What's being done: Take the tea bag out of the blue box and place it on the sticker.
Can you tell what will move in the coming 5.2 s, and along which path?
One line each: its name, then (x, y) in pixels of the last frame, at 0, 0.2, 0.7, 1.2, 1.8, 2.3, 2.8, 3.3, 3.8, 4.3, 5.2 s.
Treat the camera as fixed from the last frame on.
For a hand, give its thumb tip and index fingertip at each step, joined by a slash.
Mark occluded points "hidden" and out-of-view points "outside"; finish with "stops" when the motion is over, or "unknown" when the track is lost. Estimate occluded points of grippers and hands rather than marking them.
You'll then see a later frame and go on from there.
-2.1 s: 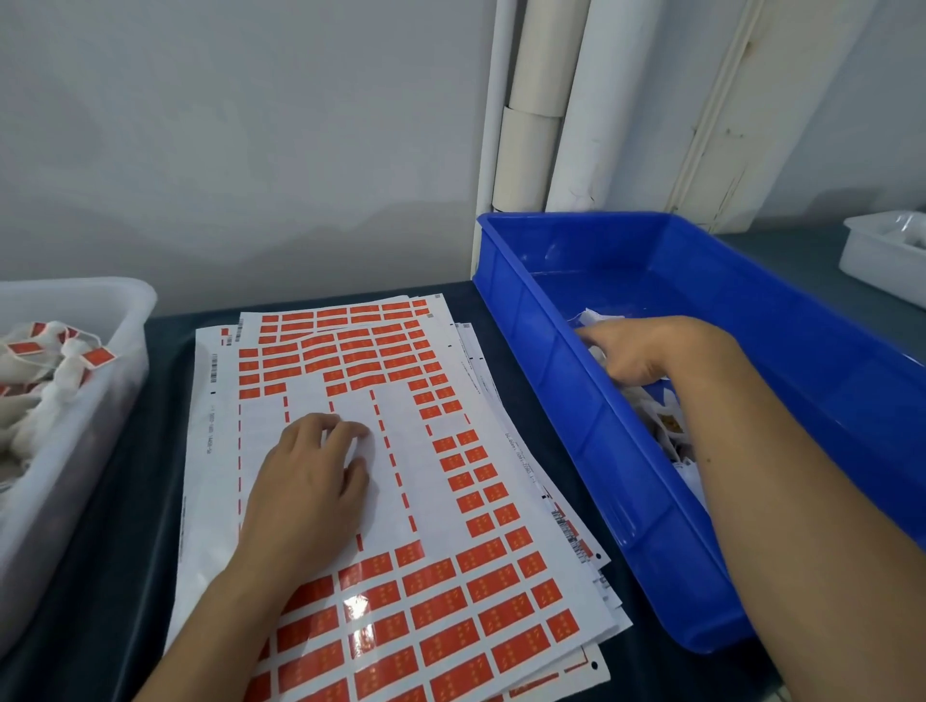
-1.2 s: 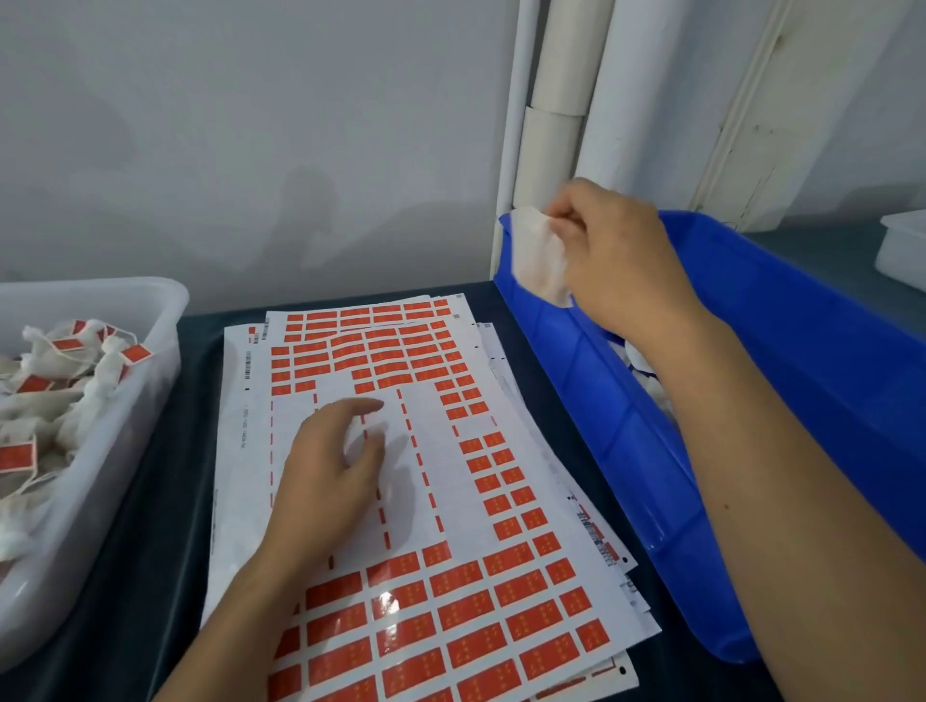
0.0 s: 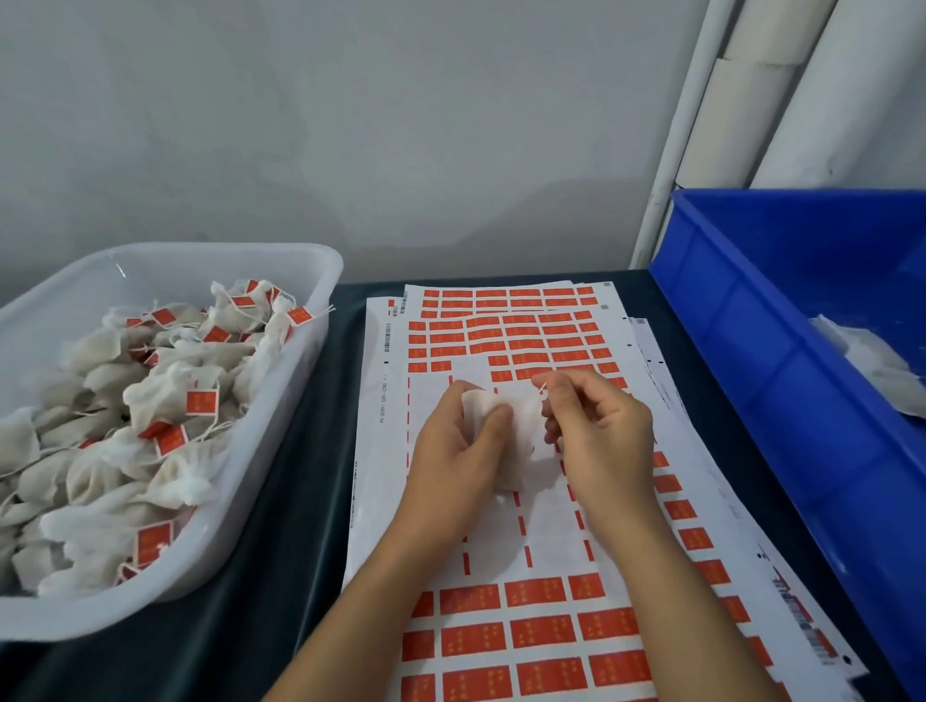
white tea bag with string: (505, 431) (514, 430) (510, 423) (509, 428) (521, 434) (481, 405) (497, 437) (508, 440) (485, 420) (479, 421) (480, 425)
left hand: (504, 400)/(505, 395) (527, 412)/(524, 413) (527, 413)/(524, 438) (523, 404)/(534, 434) (525, 416)/(550, 441) (478, 376)/(505, 376) (527, 424)/(535, 444) (525, 426)/(538, 434) (499, 401)/(507, 413) (498, 404)/(507, 418) (496, 399)/(513, 429)
right hand: (558, 375)/(540, 382) (593, 366)/(579, 382) (619, 370)/(609, 363) (529, 392)/(524, 391) (555, 376)/(547, 373) (508, 412)/(506, 410) (511, 411)/(510, 412) (527, 405)/(521, 411) (513, 416)/(506, 414) (508, 408)/(505, 391) (500, 422)/(505, 403)

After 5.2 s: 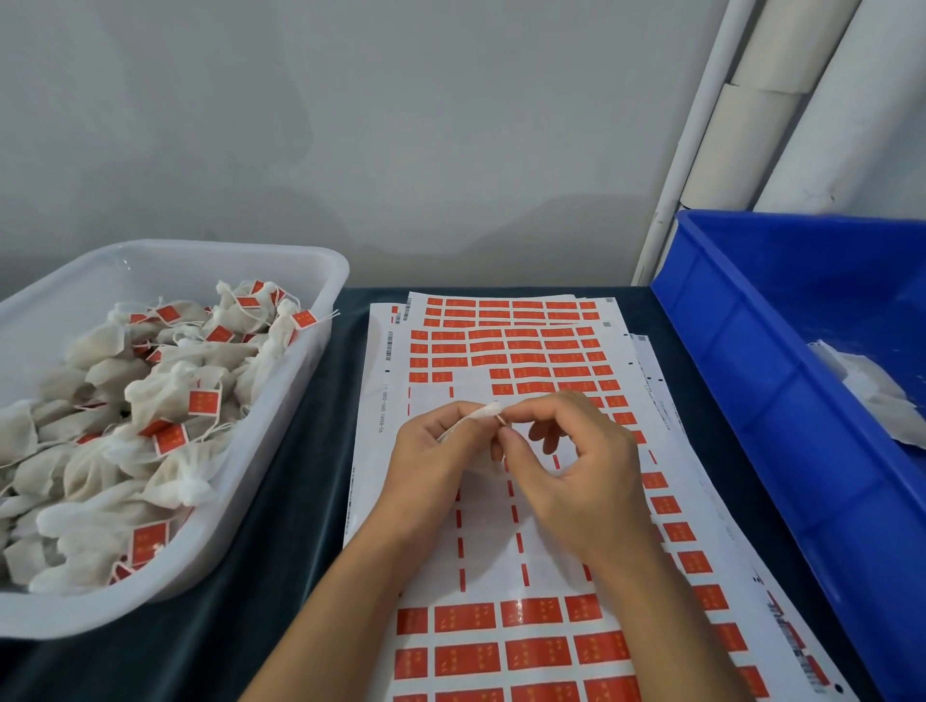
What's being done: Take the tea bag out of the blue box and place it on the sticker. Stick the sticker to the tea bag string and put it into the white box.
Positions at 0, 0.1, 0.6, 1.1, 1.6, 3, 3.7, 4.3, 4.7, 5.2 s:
white tea bag with string: (480, 436) (481, 437) (486, 444) (491, 452) (504, 459) (487, 464) (488, 474) (494, 489) (495, 477) (477, 466)
left hand: (497, 410)/(512, 441) (496, 414)/(510, 444) (511, 415)/(517, 448) (494, 420)/(521, 416) (511, 422)/(539, 430) (504, 408)/(522, 432) (506, 411)/(516, 454) (518, 416)/(535, 451) (506, 425)/(514, 432) (461, 404)/(478, 418)
right hand: (501, 434)/(506, 415) (503, 432)/(507, 416) (512, 423)/(515, 419) (541, 401)/(546, 404) (571, 394)/(576, 402) (519, 416)/(520, 420) (510, 422)/(504, 412) (533, 417)/(537, 425) (542, 402)/(540, 425) (514, 379)/(528, 375)

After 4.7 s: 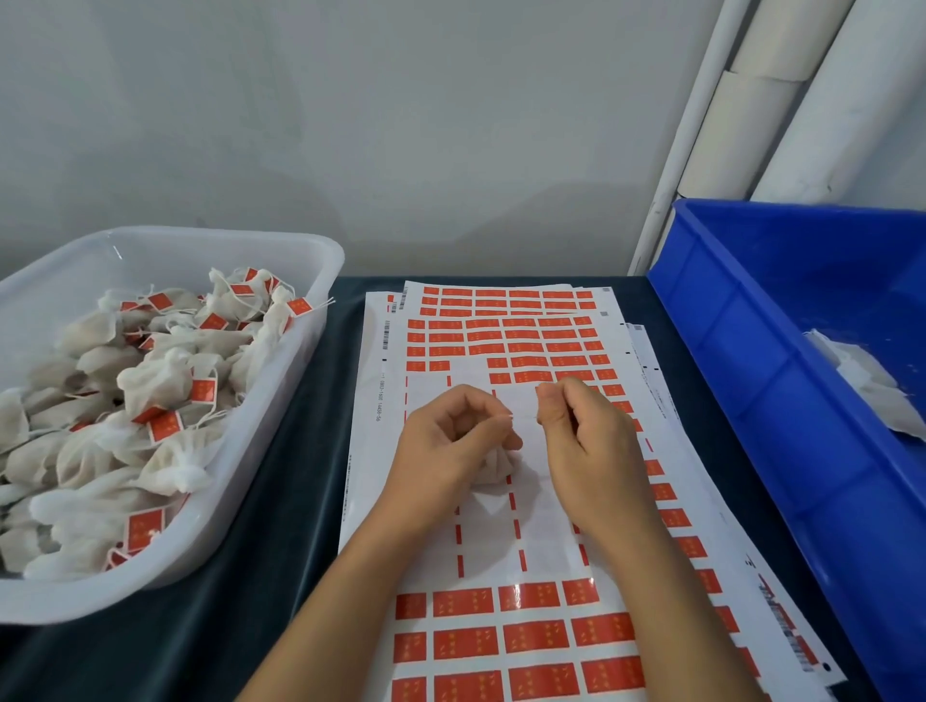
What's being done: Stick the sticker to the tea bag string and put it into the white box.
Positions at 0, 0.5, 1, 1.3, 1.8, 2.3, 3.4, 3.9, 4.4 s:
white tea bag with string: (492, 465) (474, 454) (470, 454) (469, 454) (467, 456) (473, 460) (463, 460) stops
left hand: (503, 413)/(511, 420) (457, 392)/(475, 406) (448, 402)/(461, 415) (448, 402)/(462, 413) (447, 404)/(461, 416) (450, 408)/(464, 416) (446, 411)/(455, 419) stops
right hand: (539, 390)/(536, 413) (511, 368)/(525, 364) (470, 363)/(511, 358) (481, 359)/(510, 363) (494, 356)/(511, 366) (480, 353)/(514, 353) (476, 351)/(514, 359) (467, 350)/(493, 353) (470, 347)/(488, 360)

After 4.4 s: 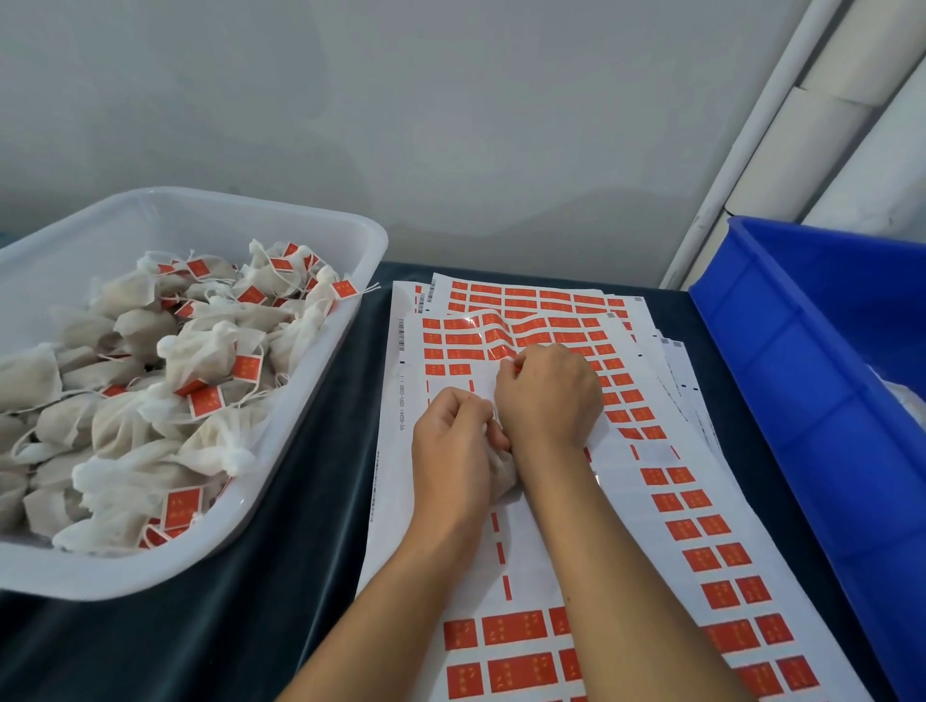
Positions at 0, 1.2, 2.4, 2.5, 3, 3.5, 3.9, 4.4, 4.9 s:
right hand: (509, 348)/(524, 362) (496, 343)/(508, 339) (494, 333)/(519, 352) (493, 331)/(515, 354) (497, 328)/(509, 351) (498, 329)/(517, 335) (493, 330)/(499, 347) (491, 344)/(500, 332) (489, 343)/(504, 329)

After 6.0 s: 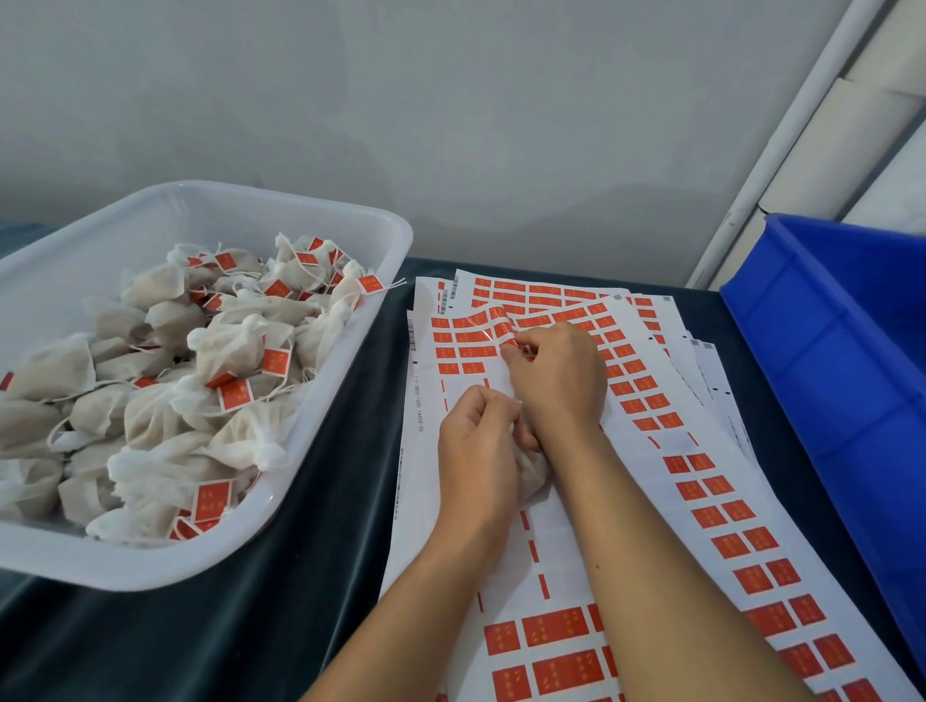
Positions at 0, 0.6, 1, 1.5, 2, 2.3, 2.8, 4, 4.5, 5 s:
white tea bag with string: (531, 472) (532, 471) (531, 471) (531, 470) (532, 470) (535, 469) (535, 469) (541, 472) (553, 473) (556, 476)
red sticker label: hidden hidden hidden (519, 336) (520, 335) (520, 334) (524, 333) (627, 390) (607, 389) (628, 386)
left hand: (515, 409)/(527, 425) (512, 412)/(529, 426) (516, 414)/(530, 426) (510, 411)/(527, 425) (516, 414)/(528, 426) (509, 412)/(525, 427) (505, 404)/(523, 422) (535, 392)/(557, 403) (557, 399)/(572, 414) (562, 406)/(579, 421)
right hand: (507, 335)/(521, 330) (512, 333)/(527, 329) (509, 334)/(518, 338) (510, 333)/(518, 330) (519, 334)/(521, 338) (523, 336)/(521, 352) (534, 328)/(535, 350) (618, 409)/(622, 391) (586, 419)/(579, 395) (602, 415)/(612, 409)

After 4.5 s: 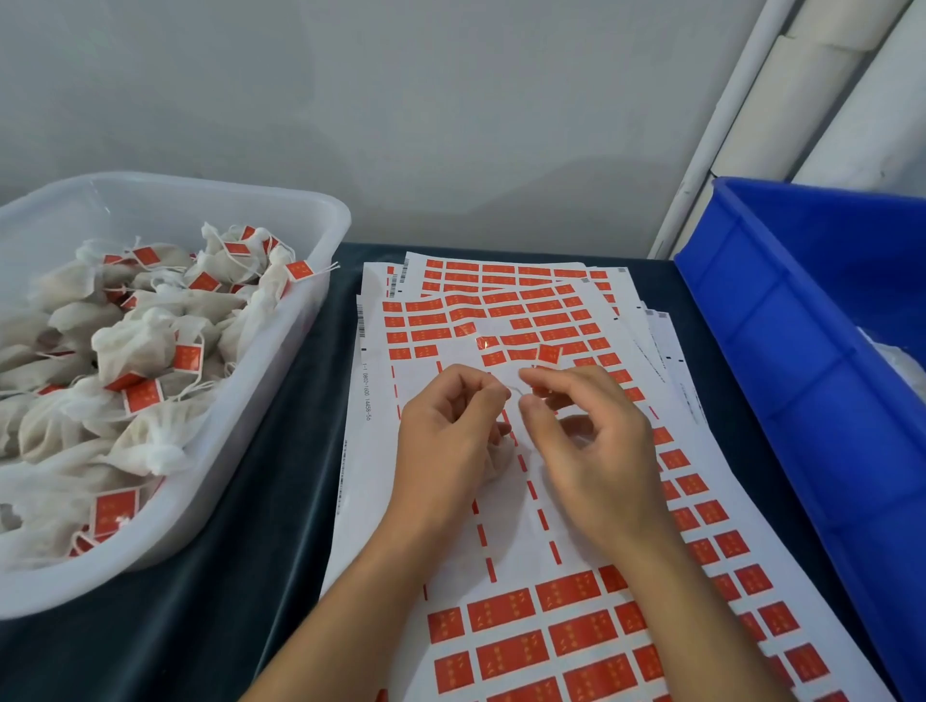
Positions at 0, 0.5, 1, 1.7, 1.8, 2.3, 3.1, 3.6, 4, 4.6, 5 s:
white tea bag with string: (498, 454) (501, 457) (488, 455) (499, 460) (499, 466) (504, 475) (502, 481) (497, 481) (497, 480) (502, 482) (506, 479)
red sticker label: (547, 363) (569, 360) (614, 358) (550, 386) (549, 387) (546, 393) (539, 400) (530, 393) (525, 401) (531, 405) (560, 401)
left hand: (499, 378)/(514, 392) (505, 385)/(521, 398) (485, 375)/(509, 389) (508, 380)/(533, 388) (513, 379)/(538, 389) (519, 384)/(543, 401) (518, 391)/(546, 411) (517, 388)/(538, 412) (518, 385)/(533, 414) (524, 387)/(542, 407) (542, 402)/(525, 387)
right hand: (527, 396)/(521, 373) (545, 391)/(554, 384) (615, 355)/(632, 339) (562, 381)/(544, 371) (561, 380)/(545, 371) (552, 382)/(543, 378) (541, 393)/(539, 388) (581, 381)/(554, 353) (542, 397)/(536, 412) (545, 393)/(532, 398) (563, 389)/(556, 398)

